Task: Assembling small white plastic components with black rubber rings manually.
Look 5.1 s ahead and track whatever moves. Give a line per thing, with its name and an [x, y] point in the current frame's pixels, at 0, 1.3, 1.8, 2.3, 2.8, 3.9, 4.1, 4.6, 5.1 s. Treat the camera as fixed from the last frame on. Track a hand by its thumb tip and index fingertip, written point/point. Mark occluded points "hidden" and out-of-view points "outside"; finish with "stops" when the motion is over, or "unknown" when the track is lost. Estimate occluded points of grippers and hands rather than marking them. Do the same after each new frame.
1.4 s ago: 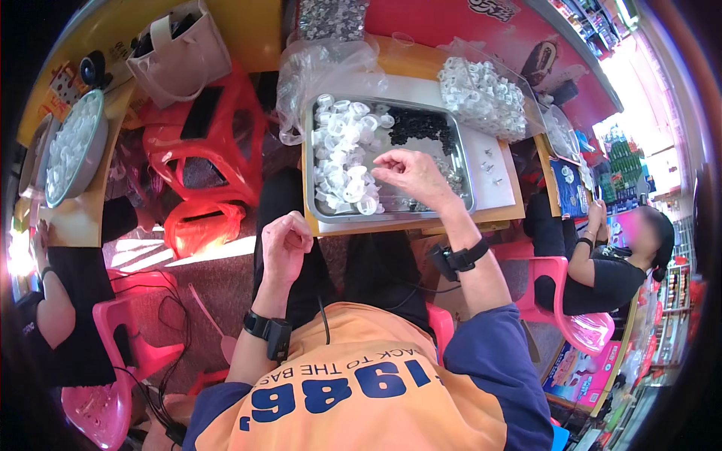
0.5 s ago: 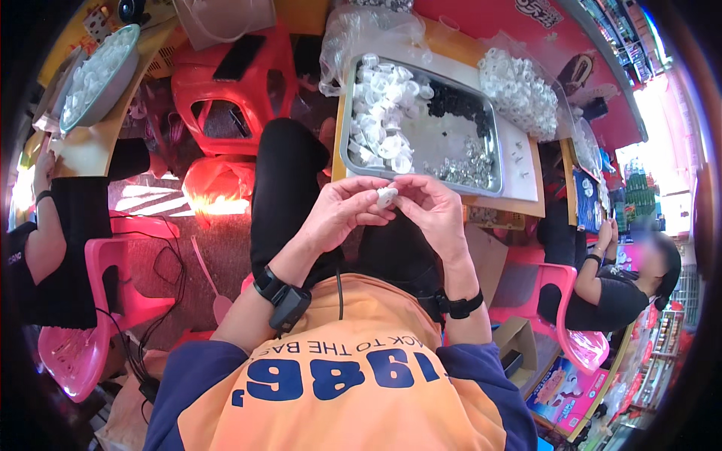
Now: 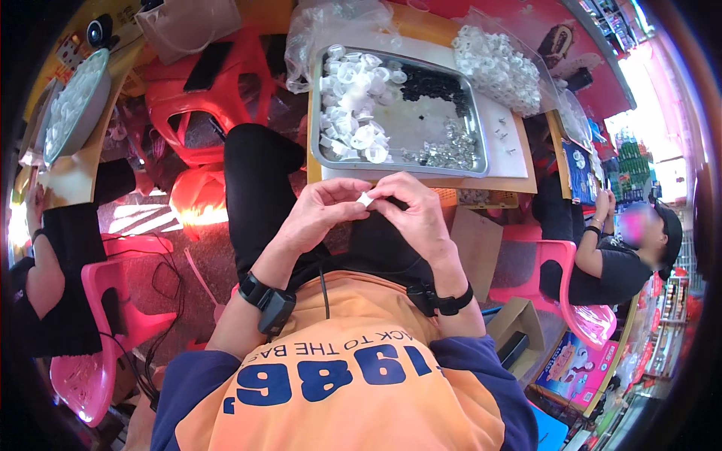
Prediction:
white plastic socket component: [365, 200] [363, 203] [360, 198] [362, 191] [361, 186] [362, 188] [364, 188] [361, 182] [369, 192]
small metal contact clip: hidden [406, 153] [369, 189] [374, 189] hidden hidden hidden hidden hidden
left hand: [360, 203]/[366, 187] [352, 191]/[366, 190] [359, 189]/[361, 187] [350, 180]/[364, 175] [345, 182]/[362, 169] [351, 191]/[361, 173] unknown
right hand: [375, 202]/[373, 193] [418, 148]/[412, 144] [373, 186]/[368, 183] [378, 191]/[375, 180] [374, 193]/[376, 183] [371, 197]/[370, 190] [373, 196]/[372, 188] [368, 203]/[368, 194] [376, 200]/[377, 193]

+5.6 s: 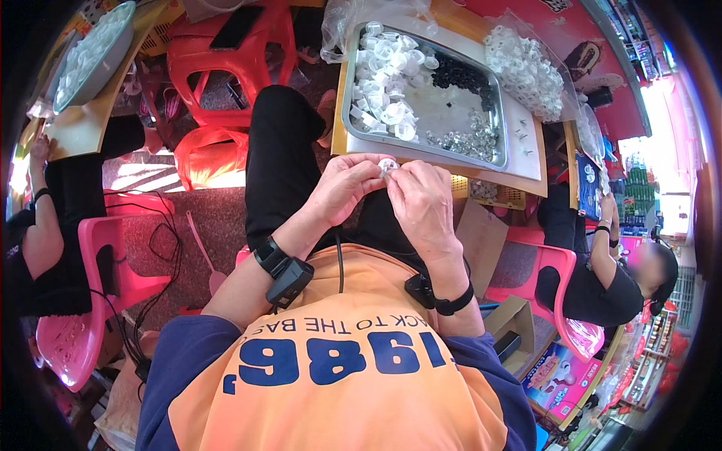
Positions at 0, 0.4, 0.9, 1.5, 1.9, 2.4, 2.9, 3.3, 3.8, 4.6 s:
white plastic socket component: [387, 168] [384, 169] [390, 167] [388, 168] [385, 174] [385, 172] [384, 176] [385, 177] [388, 179] [392, 184]
small black rubber ring: hidden hidden hidden hidden hidden [441, 137] [434, 152] [432, 156] [424, 163] [402, 180]
right hand: [391, 178]/[393, 177] [385, 180]/[389, 180] [398, 180]/[394, 165] [444, 125]/[444, 115] [448, 108]/[449, 103] [448, 141]/[442, 132] [444, 153]/[437, 144] [439, 159]/[430, 145] [432, 166]/[426, 151] [405, 185]/[408, 174]

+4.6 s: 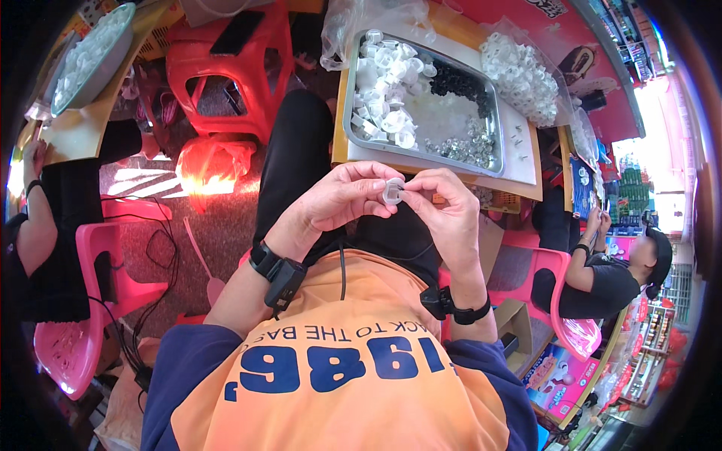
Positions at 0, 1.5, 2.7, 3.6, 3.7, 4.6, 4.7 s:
white plastic socket component: [393, 192] [394, 183] [396, 183] [406, 179] [407, 180] [400, 181] [399, 181]
left hand: [378, 180]/[396, 176] [388, 180]/[394, 171] [387, 180]/[387, 176] [392, 186]/[392, 177] [392, 188]/[394, 177] [388, 180]/[388, 173] [388, 179]/[388, 172]

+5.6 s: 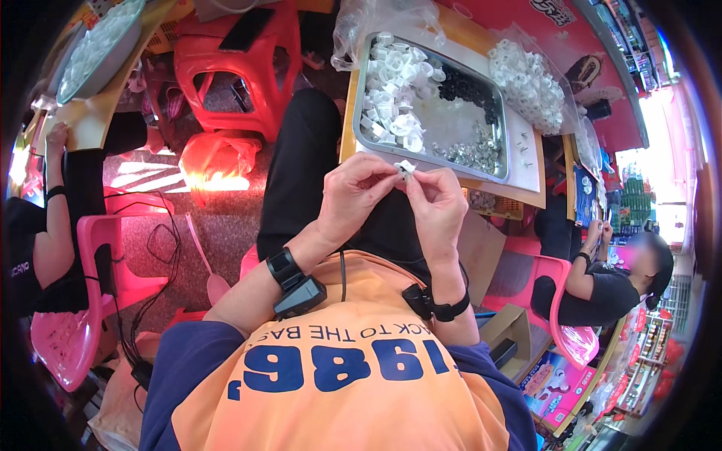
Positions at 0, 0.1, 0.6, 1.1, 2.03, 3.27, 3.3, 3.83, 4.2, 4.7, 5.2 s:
white plastic socket component: [405, 168] [402, 166] [407, 168] [405, 177] [433, 177] [448, 166] [447, 166] [447, 171] stops
small black rubber ring: [405, 175] [403, 171] [404, 172] [405, 173] [434, 170] [450, 159] [449, 159] [451, 166] [446, 168] [451, 165] [455, 161]
left hand: [392, 176]/[390, 168] [391, 176]/[390, 168] [390, 172]/[396, 159] [395, 179]/[407, 162] [422, 174]/[425, 164] [439, 152]/[446, 151] [437, 152]/[445, 151] [437, 153]/[442, 161] [432, 155]/[439, 165] [432, 154]/[439, 162] [436, 156]/[444, 160]
right hand: [406, 177]/[413, 175] [404, 177]/[411, 175] [412, 181]/[418, 175] [412, 179]/[414, 175] [438, 177]/[446, 174] [454, 164]/[463, 160] [454, 164]/[462, 161] [442, 187]/[459, 165] [439, 186]/[456, 169] [441, 181]/[458, 174] [458, 168]/[463, 161]

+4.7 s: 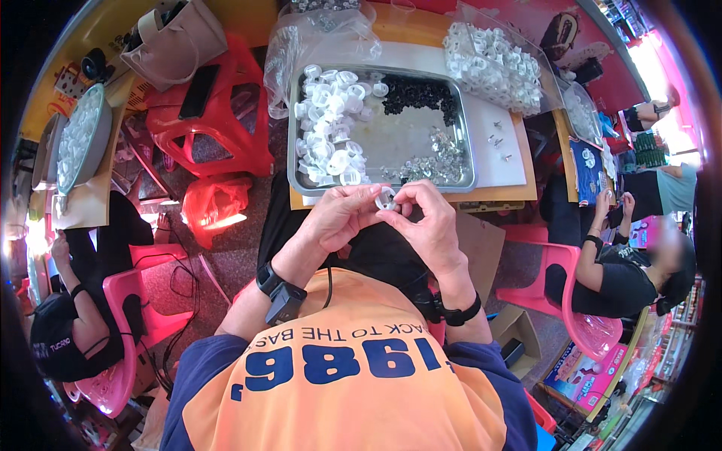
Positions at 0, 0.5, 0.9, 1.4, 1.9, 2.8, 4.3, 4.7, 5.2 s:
small black rubber ring: [391, 192] [395, 188] [405, 189] [412, 188] [398, 192] [396, 197] [387, 193] [383, 194] [386, 187]
left hand: [370, 185]/[383, 189] [373, 187]/[388, 186] [372, 190]/[386, 189] [382, 183]/[394, 180] [387, 187]/[392, 189] [388, 195]/[389, 197] [373, 194]/[382, 188] [372, 192]/[382, 187] [369, 182]/[384, 176]
right hand: [383, 211]/[399, 201] [399, 195]/[404, 186] [404, 194]/[410, 183] [411, 194]/[419, 179] [401, 198]/[408, 175] [401, 198]/[400, 197] [397, 197]/[400, 192] [394, 197]/[396, 192] [388, 193]/[390, 184]

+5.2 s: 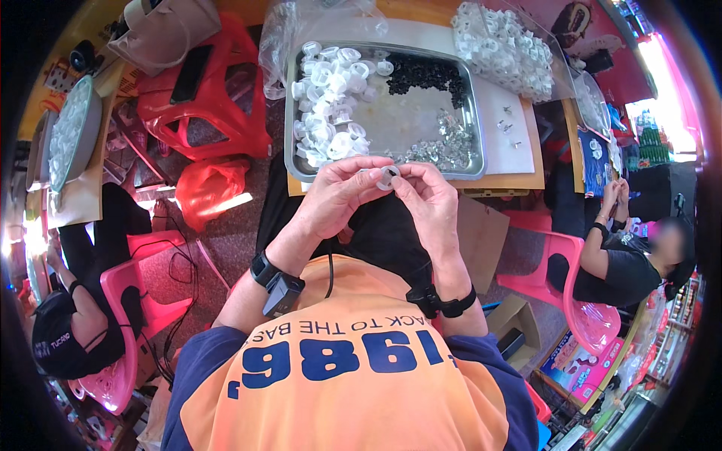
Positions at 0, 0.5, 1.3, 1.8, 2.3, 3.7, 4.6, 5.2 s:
left hand: [373, 168]/[389, 161] [377, 173]/[382, 159] [372, 176]/[375, 164] [367, 172]/[378, 161] [367, 173]/[377, 162] [366, 177]/[378, 167] [374, 173]/[375, 165] [370, 177]/[368, 169]

